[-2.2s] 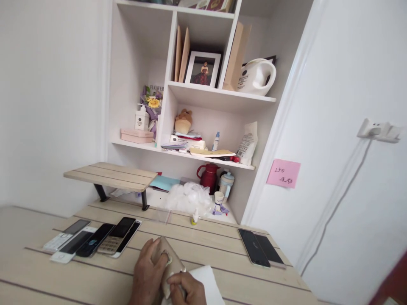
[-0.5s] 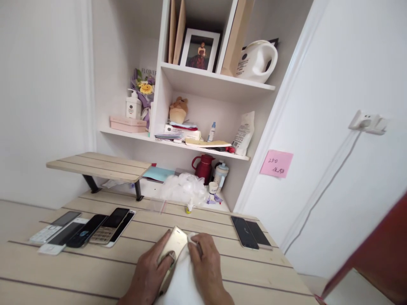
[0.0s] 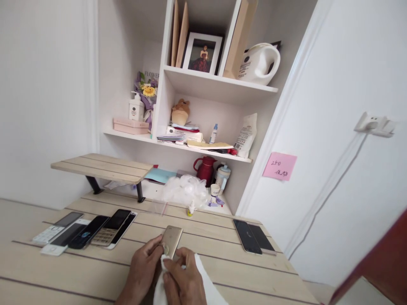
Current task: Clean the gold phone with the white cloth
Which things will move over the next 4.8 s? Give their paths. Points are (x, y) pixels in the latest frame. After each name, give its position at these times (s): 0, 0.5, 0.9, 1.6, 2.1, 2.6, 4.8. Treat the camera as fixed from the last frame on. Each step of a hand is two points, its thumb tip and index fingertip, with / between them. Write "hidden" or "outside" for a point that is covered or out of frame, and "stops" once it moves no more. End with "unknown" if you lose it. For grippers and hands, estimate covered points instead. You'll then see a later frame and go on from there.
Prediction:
gold phone: (167, 252) (172, 261) (172, 261) (176, 251) (175, 250) (171, 248) hidden
white cloth: (200, 281) (188, 279) (179, 280) (175, 281) (196, 272) hidden hidden
left hand: (162, 244)/(165, 236) (170, 249)/(175, 245) (171, 247)/(177, 248) (170, 250)/(174, 242) (172, 248)/(172, 246) (165, 242)/(163, 248) unknown
right hand: (171, 274)/(163, 262) (190, 252)/(180, 243) (178, 263)/(168, 260) (175, 265)/(168, 267) (177, 269)/(169, 267) unknown

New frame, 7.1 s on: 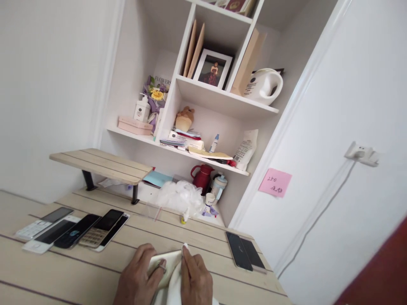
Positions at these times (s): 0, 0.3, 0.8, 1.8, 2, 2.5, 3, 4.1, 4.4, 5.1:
gold phone: (163, 268) (162, 261) (160, 260) (162, 262) (161, 262) (161, 267) (161, 261) (159, 258) stops
white cloth: (173, 290) (170, 288) (161, 293) (168, 291) (163, 295) (165, 295) (167, 293) (160, 294) (163, 292) (163, 292)
left hand: (158, 260)/(157, 256) (157, 256)/(154, 254) (154, 252)/(151, 252) (158, 256)/(155, 254) (157, 256)/(155, 255) (158, 258)/(157, 259) (156, 255)/(153, 255) (151, 250)/(151, 259) (152, 250)/(152, 256) (154, 254)/(152, 252)
right hand: (182, 266)/(180, 248) (178, 270)/(175, 251) (173, 274)/(168, 256) (178, 269)/(174, 252) (177, 270)/(172, 253) (180, 267)/(174, 251) (176, 270)/(171, 254) (174, 274)/(168, 257) (179, 270)/(173, 253) (180, 268)/(176, 261)

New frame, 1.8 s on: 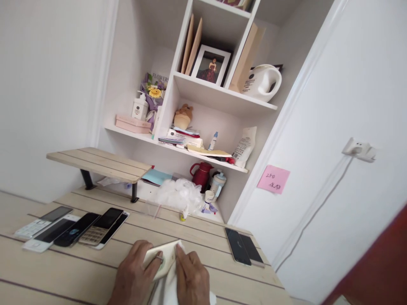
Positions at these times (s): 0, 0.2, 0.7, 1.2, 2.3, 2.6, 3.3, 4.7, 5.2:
gold phone: (162, 258) (161, 259) (161, 264) (161, 258) (158, 255) (158, 255) (158, 256) (164, 269) (165, 269)
white cloth: (168, 286) (163, 290) (165, 290) (167, 288) (160, 289) (163, 287) (163, 287) (173, 292) (174, 296)
left hand: (157, 253)/(155, 251) (157, 252)/(154, 251) (158, 255)/(156, 256) (156, 252)/(153, 252) (151, 247)/(151, 256) (152, 247)/(152, 253) (154, 250)/(152, 249) (160, 263)/(161, 260) (160, 263)/(160, 259)
right hand: (178, 265)/(173, 248) (177, 266)/(172, 250) (179, 263)/(174, 248) (176, 267)/(171, 251) (173, 270)/(167, 253) (178, 266)/(173, 250) (179, 264)/(176, 258) (185, 255)/(178, 255) (188, 252)/(182, 253)

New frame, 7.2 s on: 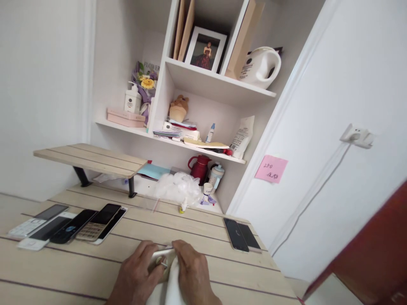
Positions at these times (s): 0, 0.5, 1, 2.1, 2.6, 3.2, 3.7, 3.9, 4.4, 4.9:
gold phone: (163, 263) (163, 262) (164, 265) (162, 252) (158, 249) (159, 248) (157, 245) (158, 247) (160, 251) (162, 253)
white cloth: (172, 288) (179, 270) (179, 273) (170, 294) (166, 289) (168, 290) (164, 287) (166, 287) (167, 289) (171, 290)
left hand: (158, 259)/(161, 255) (162, 254)/(160, 253) (161, 258)/(161, 258) (159, 246)/(154, 244) (157, 243)/(151, 240) (157, 246)/(153, 241) (155, 240)/(148, 239) (155, 242)/(150, 239) (158, 246)/(155, 243) (161, 248)/(157, 243)
right hand: (178, 254)/(167, 250) (182, 244)/(180, 251) (185, 242)/(182, 253) (183, 249)/(178, 254) (184, 248)/(178, 250) (176, 258)/(169, 250) (185, 264)/(173, 236) (187, 259)/(177, 235) (183, 259)/(175, 237) (179, 262)/(173, 239)

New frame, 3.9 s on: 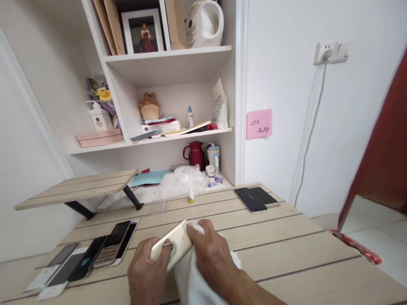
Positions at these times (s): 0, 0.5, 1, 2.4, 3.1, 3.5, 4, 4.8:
white cloth: (192, 278) (192, 280) (196, 278) (195, 280) (192, 274) (203, 270) (201, 266) (199, 283)
left hand: (166, 242)/(161, 241) (169, 244)/(166, 243) (172, 244)/(168, 242) (169, 243)/(165, 242) (162, 240)/(160, 243) (162, 240)/(162, 246) (166, 240)/(163, 257) (170, 247)/(168, 243)
right hand: (205, 244)/(187, 226) (201, 245)/(185, 229) (197, 249)/(183, 232) (201, 244)/(186, 227) (196, 255)/(180, 237) (185, 267)/(170, 248) (179, 277)/(163, 258) (193, 237)/(184, 236)

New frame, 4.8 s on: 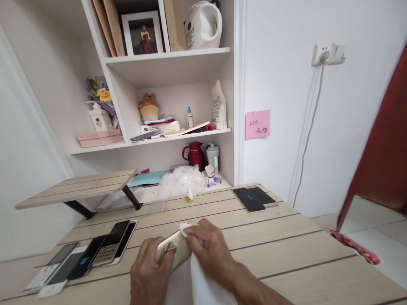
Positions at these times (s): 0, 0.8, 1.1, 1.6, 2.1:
gold phone: (173, 248) (175, 254) (175, 257) (181, 255) (177, 257)
white cloth: (196, 281) (198, 289) (197, 288) (203, 289) (194, 293)
left hand: (168, 246)/(166, 242) (171, 251)/(167, 240) (170, 251)/(167, 240) (171, 254)/(171, 244) (172, 257)/(175, 248)
right hand: (191, 236)/(182, 235) (191, 250)/(177, 238) (193, 248)/(179, 236) (200, 241)/(189, 239) (196, 245)/(183, 239)

